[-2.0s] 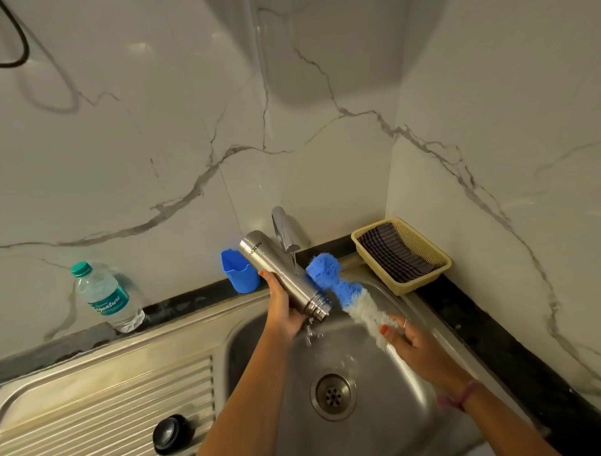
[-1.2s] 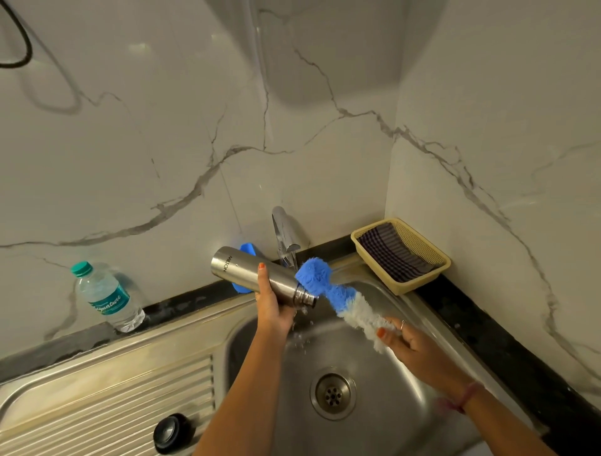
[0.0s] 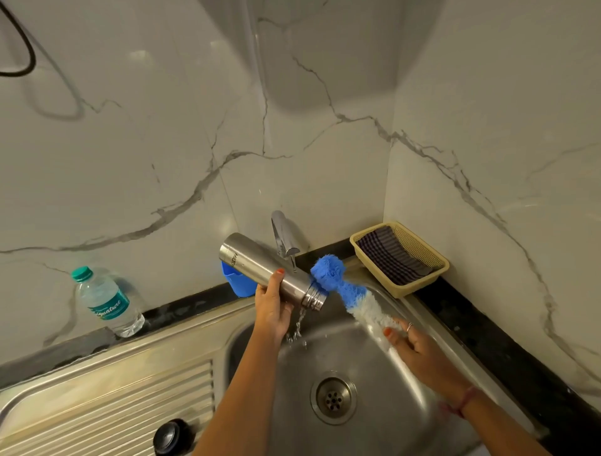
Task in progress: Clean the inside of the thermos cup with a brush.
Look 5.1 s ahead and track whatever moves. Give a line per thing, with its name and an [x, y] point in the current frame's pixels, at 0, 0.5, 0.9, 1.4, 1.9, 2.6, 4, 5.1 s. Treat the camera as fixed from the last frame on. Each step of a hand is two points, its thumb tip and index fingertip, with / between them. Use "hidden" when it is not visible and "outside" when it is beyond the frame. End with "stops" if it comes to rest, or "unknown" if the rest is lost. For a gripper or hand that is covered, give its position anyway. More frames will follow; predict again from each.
stainless steel thermos: [271, 271] [270, 274] [269, 273] [259, 273] [258, 273] [248, 279] [261, 284] [276, 285]
blue and white bottle brush: [372, 314] [368, 317] [365, 322] [363, 325] [353, 317] [342, 313] [340, 307] [353, 323]
left hand: [285, 274]/[278, 276] [285, 269]/[273, 272] [271, 272]/[267, 274] [273, 268]/[265, 275] [266, 277]/[261, 278] [262, 280]/[256, 283] [285, 286]/[271, 285] [293, 285]/[279, 283]
right hand: [385, 334]/[379, 327] [381, 336]/[375, 326] [381, 343]/[374, 330] [376, 344]/[370, 336] [367, 331]/[364, 318] [355, 322]/[356, 312] [349, 314]/[352, 303] [364, 336]/[368, 322]

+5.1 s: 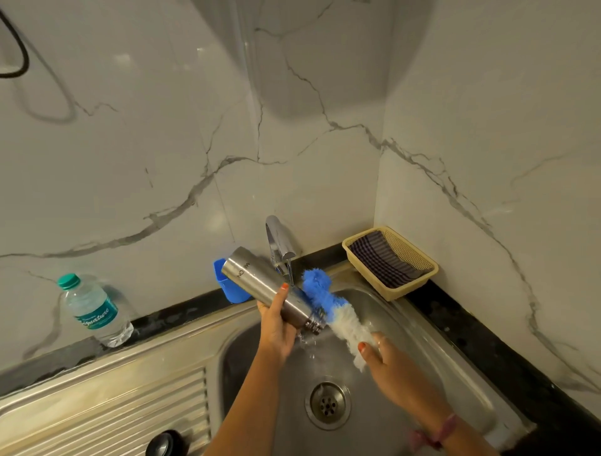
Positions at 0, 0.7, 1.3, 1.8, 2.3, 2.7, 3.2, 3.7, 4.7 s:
stainless steel thermos: [271, 290] [308, 322] [301, 336] [291, 323] [301, 314] [303, 305] [305, 298] [296, 318] [300, 344]
blue and white bottle brush: [349, 325] [367, 330] [371, 335] [373, 335] [372, 326] [369, 319] [372, 320] [371, 324] [375, 344]
left hand: [288, 290]/[273, 287] [291, 308]/[307, 315] [314, 337]/[295, 321] [309, 329]/[281, 310] [314, 331]/[278, 284] [315, 319]/[275, 269] [318, 308]/[281, 264] [315, 326]/[288, 302] [322, 357]/[282, 329]
right hand: [361, 338]/[363, 324] [381, 343]/[383, 337] [385, 350]/[383, 351] [387, 352]/[383, 357] [387, 343]/[385, 347] [382, 334]/[381, 339] [382, 336]/[382, 342] [384, 339]/[383, 343] [394, 361]/[387, 365]

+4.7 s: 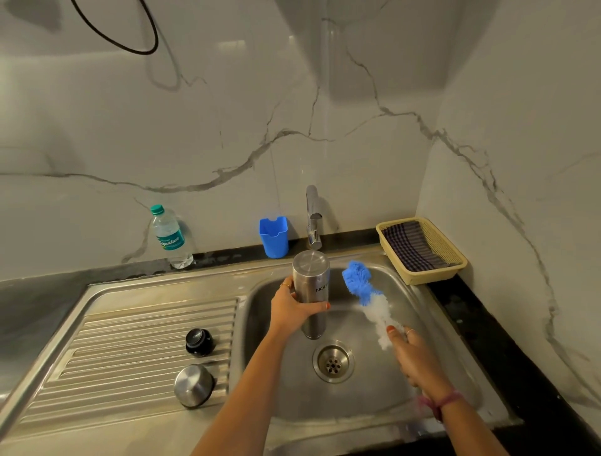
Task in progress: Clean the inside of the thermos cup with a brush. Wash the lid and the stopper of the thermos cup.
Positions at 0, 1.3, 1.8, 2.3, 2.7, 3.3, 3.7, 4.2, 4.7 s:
stainless steel thermos: [312, 292] [253, 277] [141, 268] [94, 306] [111, 312] [119, 308] stops
blue and white bottle brush: [378, 310] [327, 310] [291, 319] [277, 335] [278, 336] [276, 336] [274, 337] [274, 338] [281, 340]
left hand: [328, 306]/[301, 278] [272, 289]/[251, 266] [161, 276]/[147, 260] [118, 311]/[99, 295] [133, 317]/[108, 301] [142, 312]/[114, 297] [144, 315]/[114, 296] [135, 348]/[103, 332] [189, 349]/[178, 332]
right hand: [391, 326]/[385, 331] [337, 326]/[333, 332] [297, 337]/[290, 343] [281, 352]/[278, 360] [281, 353]/[279, 363] [279, 352]/[279, 361] [277, 351]/[278, 361] [277, 353]/[278, 364] [284, 358]/[283, 369]

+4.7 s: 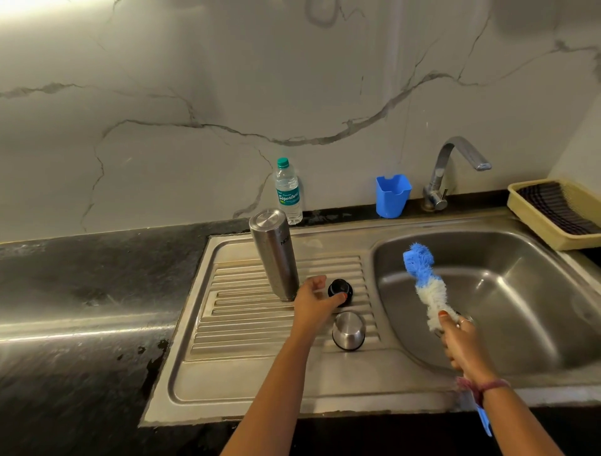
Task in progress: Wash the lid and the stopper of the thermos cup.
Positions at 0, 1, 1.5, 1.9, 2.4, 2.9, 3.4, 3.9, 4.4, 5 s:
blue and white bottle brush: [434, 295] [488, 282] [533, 269] [543, 262] [533, 255] [531, 257] [528, 258] [527, 259] [529, 258] [527, 250]
black thermos stopper: [340, 291] [377, 269] [441, 239] [454, 224] [456, 221] [460, 223] [459, 223] [455, 224] [454, 224] [450, 233]
chrome faucet handle: [439, 201] [439, 201] [439, 201] [439, 201] [442, 197] [443, 196] [444, 196] [446, 195] stops
left hand: [345, 297]/[326, 280] [386, 280]/[380, 269] [457, 248]/[434, 209] [471, 228]/[449, 192] [472, 225]/[446, 188] [476, 229]/[445, 190] [478, 229]/[441, 191] [475, 231]/[439, 194] [471, 231]/[437, 192] [463, 243]/[439, 226]
right hand: [442, 312]/[436, 323] [499, 299]/[490, 309] [546, 286]/[538, 294] [559, 277]/[551, 285] [549, 269]/[540, 276] [548, 270]/[537, 277] [545, 271]/[534, 279] [544, 272]/[534, 280] [545, 272]/[535, 278] [546, 264]/[540, 272]

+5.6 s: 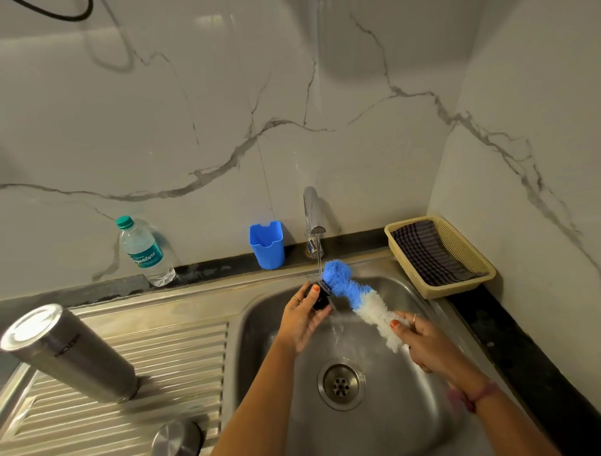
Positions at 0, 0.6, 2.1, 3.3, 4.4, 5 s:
blue and white bottle brush: [376, 309] [375, 307] [368, 291] [360, 296] [356, 284] [362, 289]
left hand: [317, 292]/[316, 286] [312, 287]/[319, 287] [316, 283]/[319, 282] [317, 289]/[310, 280] [323, 285]/[313, 272] [319, 288]/[317, 275]
right hand: [391, 321]/[387, 315] [392, 316]/[385, 310] [384, 292]/[383, 298] [377, 302]/[357, 268] [366, 292]/[370, 287] [376, 299]/[370, 280]

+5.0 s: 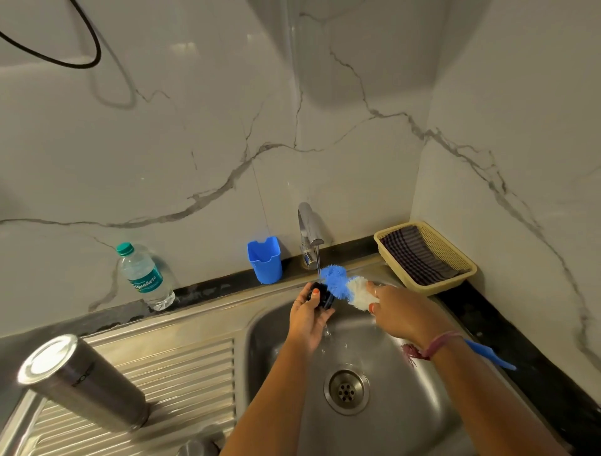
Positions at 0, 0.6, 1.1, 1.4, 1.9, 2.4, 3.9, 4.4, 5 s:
blue and white bottle brush: [362, 293] [356, 294] [360, 297] [358, 291] [356, 292] [350, 291] [368, 304] [356, 305] [353, 302]
black thermos stopper: [320, 295] [318, 294] [316, 290] [322, 290] [317, 290] [312, 293] [332, 302] [326, 307] [322, 302]
left hand: [319, 297]/[316, 285] [322, 293]/[315, 285] [319, 289]/[314, 280] [325, 297]/[316, 283] [319, 297]/[311, 283] [311, 297]/[305, 285] [327, 294]/[331, 297] [321, 300]/[326, 297] [316, 296]/[321, 294]
right hand: [375, 301]/[368, 285] [368, 303]/[362, 288] [374, 306]/[364, 281] [369, 302]/[364, 286] [366, 300]/[365, 292] [360, 300]/[364, 296] [375, 310]/[374, 293] [365, 314]/[362, 290] [363, 311]/[359, 290]

